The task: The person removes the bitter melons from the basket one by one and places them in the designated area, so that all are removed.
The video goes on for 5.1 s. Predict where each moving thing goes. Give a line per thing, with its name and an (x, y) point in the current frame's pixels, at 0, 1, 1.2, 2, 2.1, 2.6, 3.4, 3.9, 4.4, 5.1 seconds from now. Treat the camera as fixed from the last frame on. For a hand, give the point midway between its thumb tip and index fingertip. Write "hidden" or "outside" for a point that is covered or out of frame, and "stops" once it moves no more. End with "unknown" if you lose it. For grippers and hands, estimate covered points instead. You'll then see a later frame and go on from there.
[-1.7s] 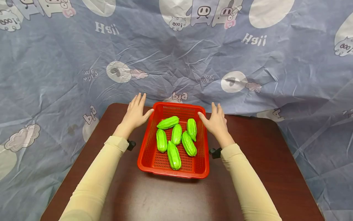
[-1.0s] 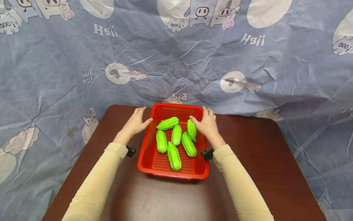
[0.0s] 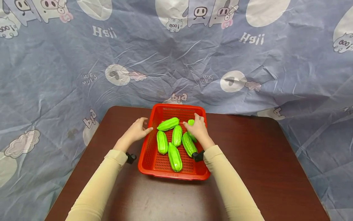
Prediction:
green bitter melon: (192, 131) (192, 129) (192, 129) (190, 129) (190, 129) (188, 128) (191, 118) (207, 113) (221, 120) (223, 132)
right hand: (194, 117) (192, 126) (192, 126) (194, 128) (194, 128) (193, 128) (196, 117) (213, 112) (228, 118) (229, 130)

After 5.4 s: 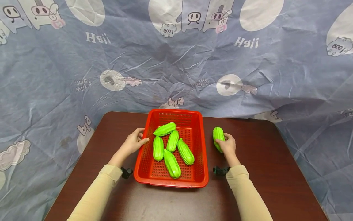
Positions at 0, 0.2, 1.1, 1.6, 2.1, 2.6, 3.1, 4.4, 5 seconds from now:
right hand: (225, 137) (224, 138) (221, 139) (223, 132) (224, 123) (217, 117) (203, 118) (186, 135) (185, 142)

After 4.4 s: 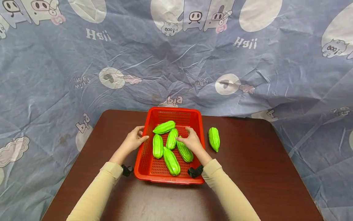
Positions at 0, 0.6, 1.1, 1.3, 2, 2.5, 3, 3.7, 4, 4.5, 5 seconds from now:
green bitter melon: (185, 150) (185, 150) (184, 150) (184, 150) (183, 141) (183, 135) (187, 129) (210, 120) (219, 121) (228, 128) (228, 137)
right hand: (185, 133) (185, 140) (184, 147) (184, 148) (184, 138) (185, 132) (190, 125) (214, 116) (224, 118) (233, 124) (233, 133)

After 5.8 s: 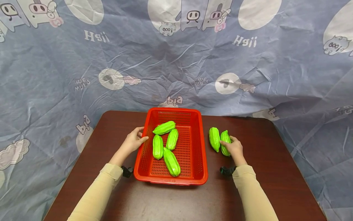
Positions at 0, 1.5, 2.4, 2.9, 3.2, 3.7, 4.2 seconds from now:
right hand: (230, 139) (233, 131) (192, 128) (182, 128) (179, 128) (178, 130) (176, 134)

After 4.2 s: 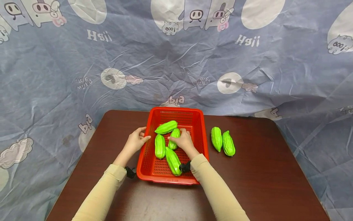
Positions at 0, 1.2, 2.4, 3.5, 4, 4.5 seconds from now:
green bitter melon: (174, 139) (174, 139) (183, 128) (212, 123) (226, 125) (236, 131)
right hand: (179, 134) (179, 137) (187, 126) (218, 120) (233, 122) (243, 128)

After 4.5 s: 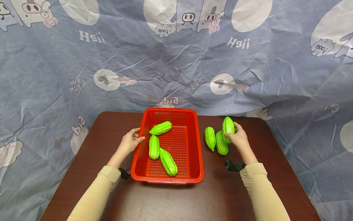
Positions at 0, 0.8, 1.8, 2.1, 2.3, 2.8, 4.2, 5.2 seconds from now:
green bitter melon: (228, 130) (233, 141) (230, 145) stops
right hand: (235, 128) (240, 139) (236, 143) (237, 142) (237, 142) (239, 138) (216, 120) (183, 125)

